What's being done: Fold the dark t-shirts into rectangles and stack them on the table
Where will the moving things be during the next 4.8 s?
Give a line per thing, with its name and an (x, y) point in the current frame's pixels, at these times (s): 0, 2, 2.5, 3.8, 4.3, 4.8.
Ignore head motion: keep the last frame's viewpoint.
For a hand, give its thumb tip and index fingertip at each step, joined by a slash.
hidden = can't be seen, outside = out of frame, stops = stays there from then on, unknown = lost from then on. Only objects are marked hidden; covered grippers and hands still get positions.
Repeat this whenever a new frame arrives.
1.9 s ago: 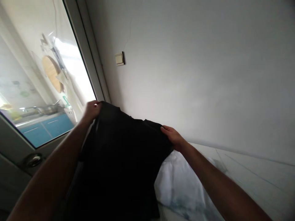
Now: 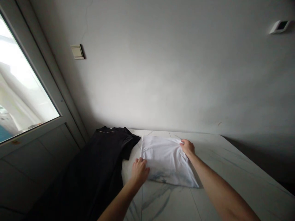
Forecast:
white t-shirt with blue lettering: (166, 161) (171, 193) (163, 187) (70, 184) (93, 175) (90, 175)
left hand: (146, 167)/(146, 162) (133, 143)/(134, 146) (141, 142)/(140, 135) (49, 103)/(50, 104) (85, 176)/(87, 164) (84, 184)/(85, 171)
right hand: (180, 143)/(179, 142) (198, 174)/(194, 168) (182, 146)/(182, 143) (115, 116)/(115, 112) (123, 138)/(125, 131) (118, 142)/(121, 136)

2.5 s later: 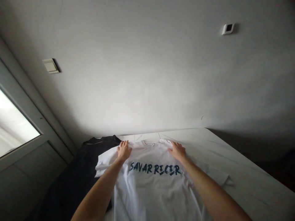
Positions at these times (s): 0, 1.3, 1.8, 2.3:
white t-shirt with blue lettering: (154, 193) (32, 214) (75, 193) (72, 195)
left hand: (130, 148)/(129, 142) (18, 125)/(20, 125) (69, 198)/(73, 184) (68, 207)/(70, 192)
right hand: (170, 147)/(170, 144) (88, 129)/(90, 124) (112, 148)/(115, 140) (108, 153)/(111, 146)

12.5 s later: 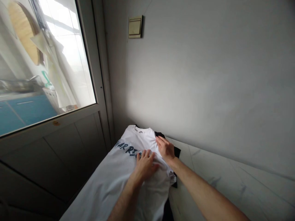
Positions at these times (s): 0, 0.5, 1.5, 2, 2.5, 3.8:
white t-shirt with blue lettering: (120, 183) (135, 189) (133, 209) hidden hidden (249, 220)
left hand: (156, 163)/(155, 153) (134, 141)/(142, 136) (123, 137)/(119, 138) (119, 164)/(108, 163) (245, 179)/(223, 182) (187, 148)/(187, 145)
right hand: (158, 141)/(155, 139) (154, 153)/(151, 151) (172, 151)/(171, 154) outside unknown

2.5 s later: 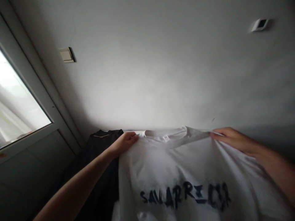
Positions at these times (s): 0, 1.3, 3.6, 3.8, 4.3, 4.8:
white t-shirt with blue lettering: (184, 203) (169, 162) (167, 172) (171, 179) (175, 183) (177, 183)
left hand: (137, 138)/(134, 144) (141, 135)/(141, 133) unknown

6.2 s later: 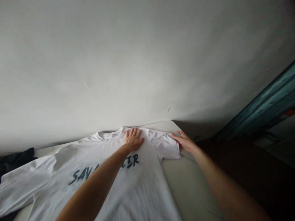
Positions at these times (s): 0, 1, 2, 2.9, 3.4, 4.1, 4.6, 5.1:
white t-shirt with blue lettering: (115, 193) (109, 205) outside outside outside outside outside outside
left hand: (144, 138)/(141, 131) (133, 161)/(134, 149) (113, 199)/(116, 179) unknown
right hand: (171, 134)/(175, 131) (205, 156)/(205, 160) (176, 156)/(179, 158) outside outside outside/(125, 219) outside/(185, 206) (144, 191)/(147, 174)

